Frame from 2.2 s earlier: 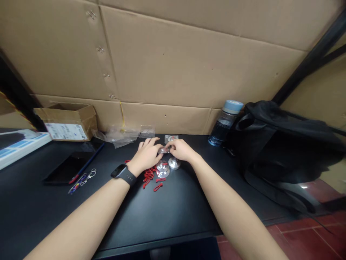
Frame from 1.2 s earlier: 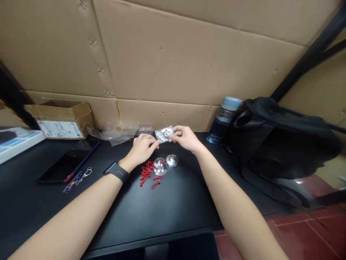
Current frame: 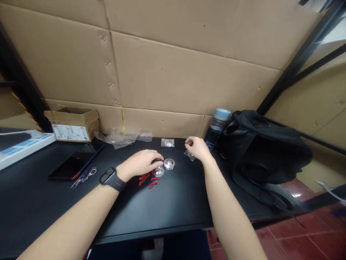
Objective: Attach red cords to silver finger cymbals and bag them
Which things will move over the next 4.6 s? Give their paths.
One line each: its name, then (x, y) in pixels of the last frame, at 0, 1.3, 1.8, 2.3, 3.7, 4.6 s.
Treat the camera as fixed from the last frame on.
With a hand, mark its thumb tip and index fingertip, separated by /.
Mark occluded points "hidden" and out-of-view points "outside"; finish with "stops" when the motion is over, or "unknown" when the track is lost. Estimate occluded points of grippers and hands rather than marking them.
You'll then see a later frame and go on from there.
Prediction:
red cord: hidden (151, 169) (151, 169) (150, 167) (152, 162) (151, 164)
left hand: (161, 163)/(164, 162) (149, 170)/(150, 169) (147, 170)/(149, 169) (147, 169)/(146, 166) (150, 160)/(152, 161) (150, 160)/(152, 162)
right hand: (186, 147)/(185, 146) (170, 169)/(165, 162) (171, 168)/(165, 162) (171, 168)/(165, 163) (169, 160)/(164, 161) (166, 163)/(163, 163)

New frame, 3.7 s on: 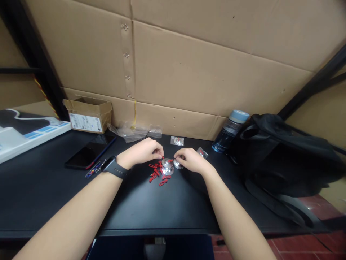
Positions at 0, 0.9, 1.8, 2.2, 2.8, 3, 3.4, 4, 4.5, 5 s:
red cord: (162, 159) (161, 161) (169, 161) (170, 161) (171, 159) hidden hidden hidden hidden hidden
left hand: (160, 156)/(162, 158) (160, 156)/(162, 158) (164, 163)/(165, 165) (164, 162)/(165, 165) (166, 159)/(168, 160) (168, 159)/(170, 162) stops
right hand: (179, 158)/(174, 159) (176, 161)/(173, 160) (176, 160)/(171, 162) (174, 161)/(170, 162) (172, 161)/(170, 163) (172, 161)/(171, 163) (175, 160)/(172, 164) stops

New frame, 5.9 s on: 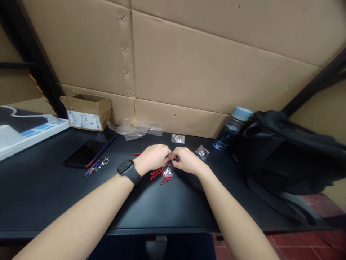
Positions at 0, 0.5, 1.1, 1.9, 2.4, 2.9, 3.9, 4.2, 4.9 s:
stack of silver finger cymbals: (179, 166) (179, 166) (180, 163) (181, 166) (188, 165) (189, 164) hidden hidden hidden
red cord: (168, 178) (168, 178) (168, 178) (168, 178) (168, 178) (168, 178) (163, 175) (164, 173) (169, 167)
left hand: (168, 157)/(167, 160) (167, 158)/(166, 161) (168, 158)/(167, 162) (166, 157)/(166, 161) (167, 154)/(167, 158) (167, 154)/(166, 158) (162, 150)/(163, 151) (160, 147)/(164, 148) (160, 149)/(163, 151)
right hand: (175, 162)/(172, 162) (174, 161)/(175, 161) (176, 170)/(176, 160) (182, 175)/(174, 166) (190, 172)/(185, 163) (190, 171)/(185, 162) (164, 178)/(164, 177) (167, 173)/(168, 174) (173, 166)/(167, 166)

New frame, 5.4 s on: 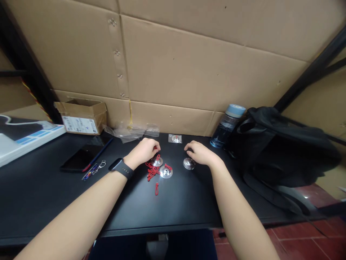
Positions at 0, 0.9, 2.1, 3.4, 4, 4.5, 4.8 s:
silver finger cymbal: hidden hidden hidden (172, 151) (171, 148) (171, 143) (171, 141)
red cord: hidden hidden (162, 160) (166, 150) (168, 149) (170, 143) (169, 142)
left hand: (157, 149)/(160, 152) (157, 153)/(159, 155) (163, 155)/(164, 158) (167, 149)/(167, 149) (171, 149)/(169, 147) (172, 145)/(169, 143) (171, 144)/(170, 140)
right hand: (188, 154)/(185, 152) (190, 168)/(183, 161) (189, 167)/(179, 158) (172, 158)/(166, 153) (171, 154)/(166, 142) (167, 150)/(172, 139) (167, 149)/(175, 140)

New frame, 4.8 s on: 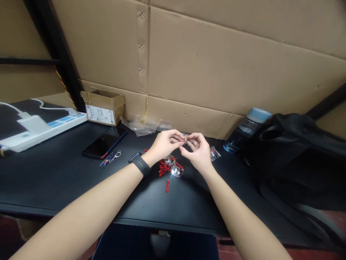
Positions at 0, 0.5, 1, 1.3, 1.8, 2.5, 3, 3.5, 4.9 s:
right hand: (181, 148)/(190, 140) (181, 148)/(187, 141) (181, 147)/(186, 141) (181, 147)/(186, 141) (181, 147)/(185, 142) (182, 147)/(185, 144) (181, 147)/(186, 144) (183, 145)/(187, 143) (184, 143)/(183, 141)

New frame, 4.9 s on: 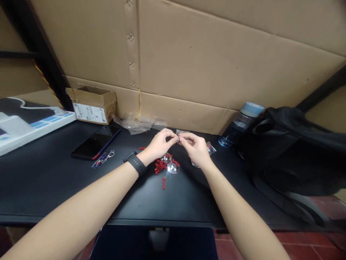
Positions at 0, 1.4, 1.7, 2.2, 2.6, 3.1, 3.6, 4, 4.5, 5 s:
silver finger cymbal: (179, 139) (178, 141) (177, 139) (173, 146) (169, 150) (170, 150) (170, 149) (170, 149) (171, 149) hidden
silver finger cymbal: hidden hidden hidden hidden hidden hidden hidden hidden (190, 148) (175, 149)
red cord: (178, 139) (180, 143) (178, 144) (176, 146) (171, 151) (169, 145) (168, 144) (169, 145) (170, 144) hidden
left hand: (179, 138)/(178, 142) (179, 138)/(178, 141) (181, 140)/(180, 137) (176, 146)/(178, 148) (172, 146)/(173, 148) (173, 147)/(173, 145) (173, 147)/(173, 147) (172, 148)/(173, 148) (173, 147)/(175, 146) (174, 152)/(178, 148)
right hand: (179, 139)/(178, 138) (179, 142)/(176, 146) (178, 143)/(177, 146) (178, 146)/(177, 146) (178, 155)/(175, 147) (196, 166)/(189, 157) (199, 164)/(187, 154) (198, 163)/(188, 154) (194, 154)/(185, 146) (179, 154)/(174, 146)

